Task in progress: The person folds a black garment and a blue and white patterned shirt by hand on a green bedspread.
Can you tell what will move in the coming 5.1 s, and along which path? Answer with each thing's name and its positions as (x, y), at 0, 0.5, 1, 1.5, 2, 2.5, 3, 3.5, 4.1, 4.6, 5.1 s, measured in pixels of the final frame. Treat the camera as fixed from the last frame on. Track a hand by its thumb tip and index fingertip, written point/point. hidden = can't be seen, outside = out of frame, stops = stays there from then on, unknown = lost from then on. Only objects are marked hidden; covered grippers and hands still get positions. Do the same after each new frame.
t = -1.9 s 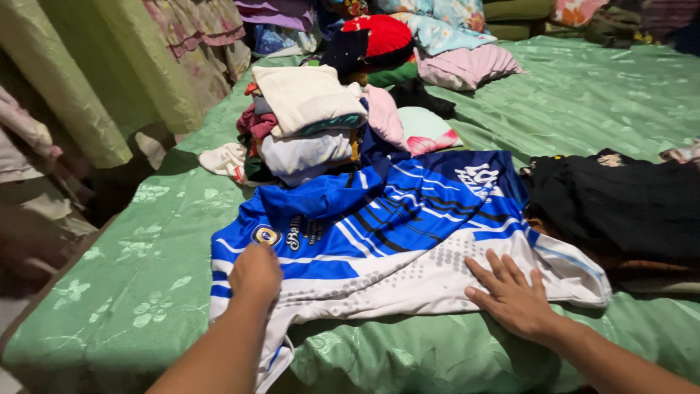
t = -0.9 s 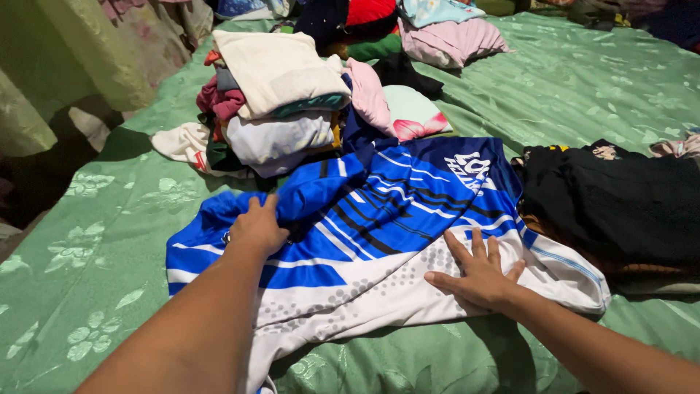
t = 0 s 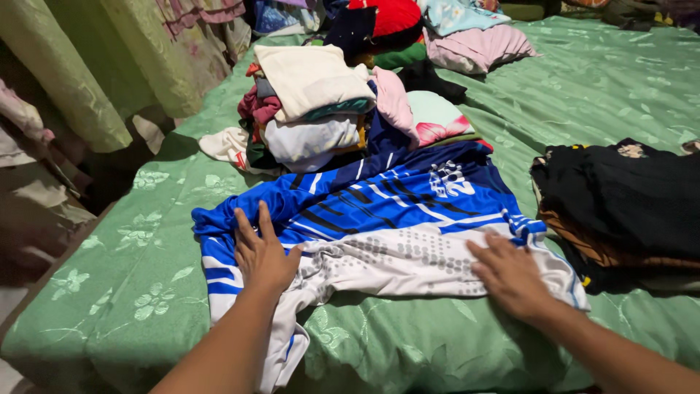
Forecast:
blue and white patterned shirt: (372, 230) (380, 229) (399, 228) (401, 237) (403, 233) (398, 250) (396, 249) (389, 240) (403, 239) (392, 246) (381, 247)
left hand: (301, 245)/(259, 201) (348, 294)/(329, 285) (301, 287)/(302, 282) (306, 287)/(308, 278) (307, 257)/(305, 259) (323, 272)/(315, 272) (339, 270)/(322, 239) (277, 219)/(213, 197) (266, 146)/(245, 128) (202, 217)/(202, 217) (261, 233)/(262, 215)
right hand: (475, 266)/(472, 240) (548, 273)/(568, 273) (591, 230)/(596, 229) (574, 277)/(586, 280) (623, 218)/(617, 204) (607, 266)/(596, 255) (459, 272)/(463, 240) (461, 246)/(480, 221) (395, 256)/(401, 227) (394, 258)/(402, 227) (400, 265)/(406, 233)

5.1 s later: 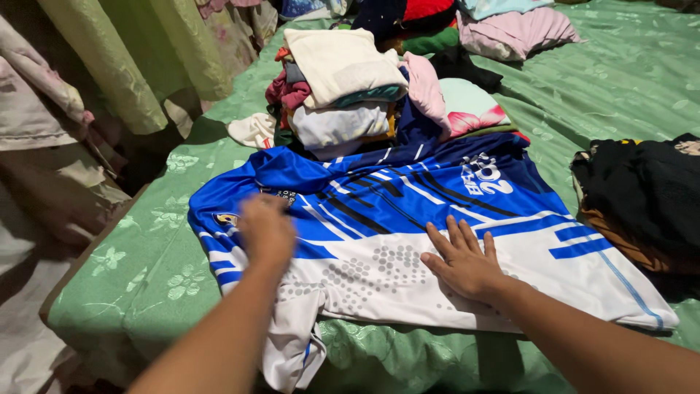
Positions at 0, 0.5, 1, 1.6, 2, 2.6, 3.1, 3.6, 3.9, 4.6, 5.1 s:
blue and white patterned shirt: (405, 239) (422, 239) (428, 231) (427, 225) (423, 225) (425, 218) (419, 213) (423, 209) (421, 213) (408, 218) (411, 227)
left hand: (283, 220)/(285, 202) (406, 338)/(395, 253) (356, 287)/(361, 267) (216, 214)/(210, 207) (266, 225)/(254, 217) (277, 211)/(282, 208) (259, 199)/(250, 197) (271, 192)/(274, 186) (259, 260)/(267, 239) (279, 239)/(281, 236) (270, 236)/(262, 247)
right hand: (425, 258)/(431, 225) (459, 273)/(470, 235) (418, 262)/(423, 262) (437, 234)/(440, 242) (438, 265)/(440, 267) (339, 233)/(342, 227) (329, 219)/(334, 217) (383, 187)/(369, 186) (388, 199)/(380, 202) (383, 232)/(385, 236) (486, 288)/(480, 265)

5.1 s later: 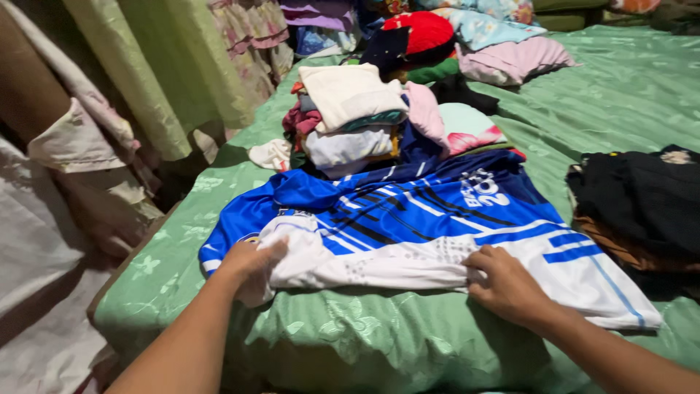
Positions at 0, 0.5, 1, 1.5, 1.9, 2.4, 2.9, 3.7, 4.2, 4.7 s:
blue and white patterned shirt: (405, 235) (407, 235) (393, 237) (403, 238) (407, 221) (409, 239) (413, 242) (403, 239) (392, 231) (384, 222)
left hand: (282, 247)/(274, 258) (308, 246)/(272, 214) (319, 258)/(308, 232) (289, 257)/(265, 262) (244, 222)/(234, 220) (242, 255)/(249, 258) (253, 226)/(235, 210) (257, 224)/(257, 226) (265, 248)/(246, 245) (233, 217)/(232, 225)
right hand: (473, 287)/(467, 267) (524, 306)/(516, 276) (576, 292)/(575, 283) (602, 294)/(637, 282) (625, 191)/(627, 198) (612, 246)/(612, 244) (593, 199)/(593, 202) (391, 264)/(396, 233) (326, 245)/(330, 236) (322, 211)/(331, 215)

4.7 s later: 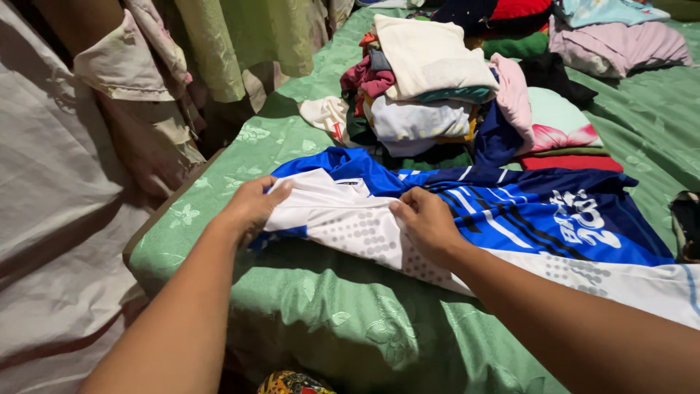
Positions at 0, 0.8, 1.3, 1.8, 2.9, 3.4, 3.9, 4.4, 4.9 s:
blue and white patterned shirt: (465, 232) (470, 240) (459, 240) (465, 244) (451, 239) (442, 239) (463, 240) (483, 250) (466, 251)
left hand: (287, 189)/(283, 196) (318, 211)/(310, 195) (360, 221)/(370, 213) (357, 243)/(356, 235) (408, 256)/(390, 228) (401, 252)/(390, 238) (385, 247)/(381, 236) (387, 238)/(379, 248) (385, 250)/(386, 218)
right hand: (392, 204)/(399, 209) (411, 270)/(418, 251) (583, 282)/(577, 260) (673, 310)/outside (656, 298)/(686, 293) (632, 283)/(640, 253) (662, 280)/(667, 270) outside outside

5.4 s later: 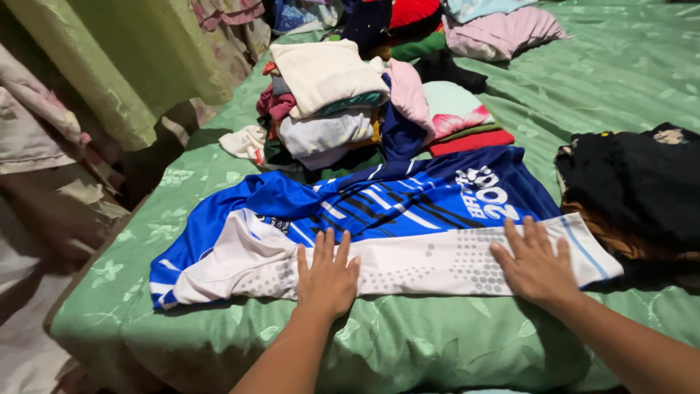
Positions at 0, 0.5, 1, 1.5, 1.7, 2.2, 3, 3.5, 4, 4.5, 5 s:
blue and white patterned shirt: (383, 235) (398, 234) (396, 230) (403, 232) (406, 231) (399, 223) (393, 220) (412, 225) (415, 224) stops
left hand: (357, 261)/(345, 233) (275, 241)/(253, 221) (250, 258)/(232, 254) (279, 221)/(265, 225) (274, 211)/(270, 211) (272, 204)/(276, 217) (263, 184)/(265, 172) (239, 245)/(245, 255) (255, 203)/(252, 203) (266, 214)/(248, 231) (261, 225)/(259, 203)
right hand: (496, 248)/(510, 219) (511, 240)/(517, 227) (537, 244)/(539, 228) (490, 223)/(483, 201) (388, 219)/(388, 215) (314, 229)/(317, 224) (331, 161)/(333, 160) (350, 228)/(346, 231) (330, 249)/(340, 254) (334, 245)/(342, 252) (337, 233)/(338, 231)

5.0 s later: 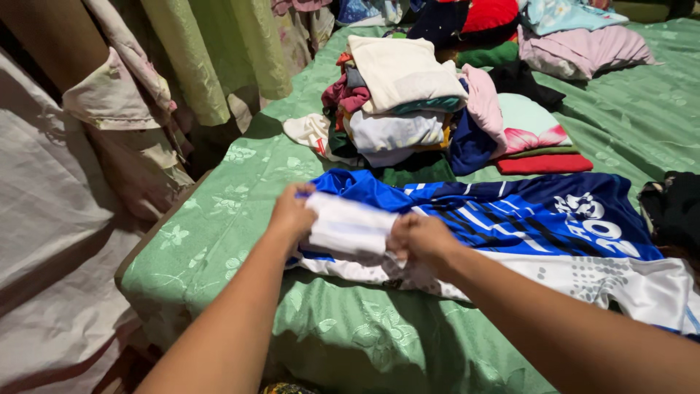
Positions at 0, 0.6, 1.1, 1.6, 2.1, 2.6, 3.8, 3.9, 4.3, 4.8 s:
blue and white patterned shirt: (481, 241) (473, 244) (458, 239) (458, 238) (464, 238) (466, 240) (457, 243) (463, 244) (460, 236) (469, 238)
left hand: (313, 216)/(313, 193) (332, 231)/(313, 218) (288, 223)/(276, 215) (345, 234)/(347, 217) (323, 243)/(324, 233) (336, 240)/(336, 216) (352, 178)/(345, 175) (360, 190)/(341, 182) (378, 235)/(377, 211) (377, 227)/(370, 226)
right hand: (392, 237)/(394, 235) (483, 261)/(482, 252) (564, 255)/(570, 253) (599, 269)/(597, 248) (666, 248)/(669, 247) (662, 242)/(676, 229) (541, 242)/(557, 214) (513, 239)/(525, 213) (487, 241)/(500, 216) (405, 244)/(407, 206)

